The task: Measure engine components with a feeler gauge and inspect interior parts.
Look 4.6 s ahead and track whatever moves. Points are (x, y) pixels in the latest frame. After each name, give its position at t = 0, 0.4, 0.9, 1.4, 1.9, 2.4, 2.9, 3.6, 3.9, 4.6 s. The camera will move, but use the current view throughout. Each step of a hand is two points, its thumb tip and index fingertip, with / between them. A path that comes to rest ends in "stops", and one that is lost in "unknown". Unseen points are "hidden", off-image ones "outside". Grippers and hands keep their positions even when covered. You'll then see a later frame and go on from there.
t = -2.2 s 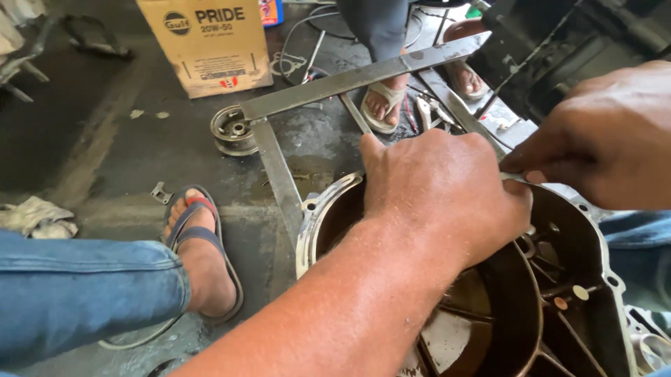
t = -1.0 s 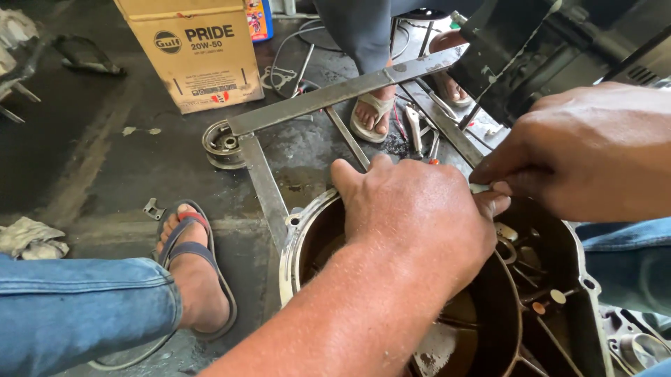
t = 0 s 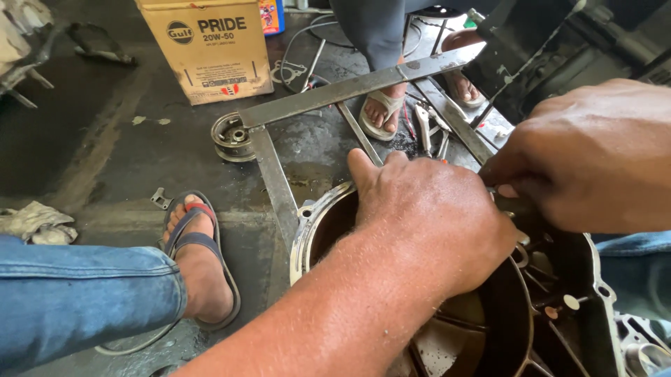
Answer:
aluminium engine cover with oily interior: (461, 309) (464, 299) (454, 298) (450, 300) (456, 302) (456, 301) (461, 303) (456, 300) (450, 298) (461, 300)
left hand: (509, 232)/(455, 208) (487, 218)/(454, 219) (485, 200)/(444, 202) (495, 208)/(452, 211) (507, 223)/(453, 204) (513, 228)/(452, 208) (510, 198)/(465, 210) (508, 193)/(459, 208) (499, 190)/(453, 205) (510, 201)/(460, 207)
right hand: (516, 196)/(486, 198) (526, 197)/(488, 195) (499, 168)/(494, 174) (515, 189)/(494, 184) (509, 190)/(482, 191) (513, 189)/(487, 191) (519, 190)/(494, 185) (513, 191)/(486, 200) (512, 194)/(473, 190) (516, 188)/(489, 195)

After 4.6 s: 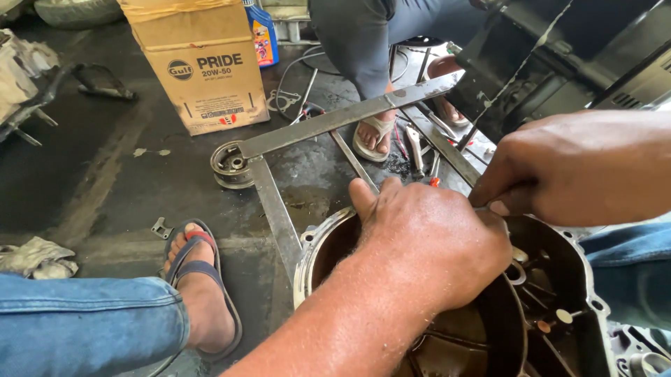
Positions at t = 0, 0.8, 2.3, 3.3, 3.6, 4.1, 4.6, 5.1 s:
small flat metal blade: (481, 209) hidden (488, 206) (496, 210) (492, 208) stops
left hand: (496, 228)/(452, 232) (494, 224)/(450, 230) (502, 248)/(460, 242) (501, 246)/(455, 236) (511, 255)/(455, 238) (514, 256)/(455, 236) (504, 247)/(454, 234) (506, 243)/(463, 239)
right hand: (504, 213)/(480, 219) (508, 221)/(479, 218) (502, 218)/(490, 211) (515, 216)/(501, 211) (506, 215)/(495, 210) (508, 212)/(491, 210) (499, 218)/(483, 214) (500, 214)/(494, 211)

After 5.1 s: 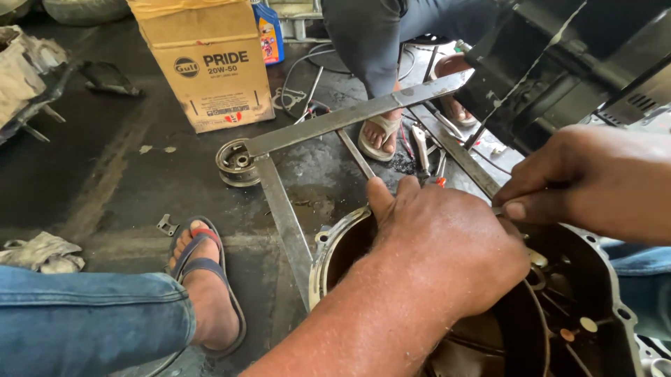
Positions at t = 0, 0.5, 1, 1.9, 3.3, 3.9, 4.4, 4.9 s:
small flat metal blade: (497, 210) hidden hidden hidden (472, 110) (465, 135) (459, 141) (459, 143)
aluminium engine cover with oily interior: (474, 328) (474, 332) (458, 316) (470, 324) (467, 334) stops
left hand: (516, 246)/(471, 241) (521, 242)/(477, 243) (498, 218)/(460, 227) (501, 226)/(486, 225) (521, 209)/(516, 199) (499, 214)/(477, 206) (513, 212)/(468, 203) (491, 238)/(489, 228)
right hand: (508, 216)/(501, 213) (509, 218)/(498, 213) (487, 218)/(487, 221) (499, 162)/(509, 165) (496, 104)/(501, 99) (482, 135)/(496, 136) (472, 145)/(497, 148) (472, 147)/(496, 152)

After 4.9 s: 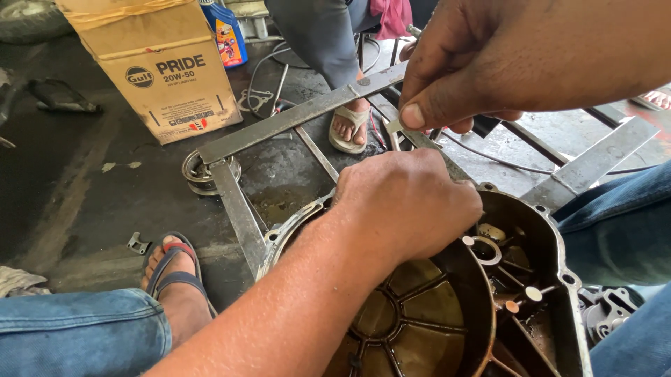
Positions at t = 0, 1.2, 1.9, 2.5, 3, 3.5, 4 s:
small flat metal blade: (394, 126) (391, 131) (387, 141) (386, 143) (388, 144) (389, 146) (388, 156)
left hand: (440, 215)/(441, 206) (463, 187)/(434, 178) (458, 190)/(447, 194) (457, 196)/(448, 193) (459, 190)/(438, 191) (458, 189)/(436, 186) (453, 190)/(435, 195)
right hand: (405, 127)/(430, 131) (405, 128)/(425, 132) (405, 136)/(422, 140) (404, 139)/(424, 146) (404, 143)/(425, 148) (406, 143)/(421, 147) (403, 152)/(414, 150)

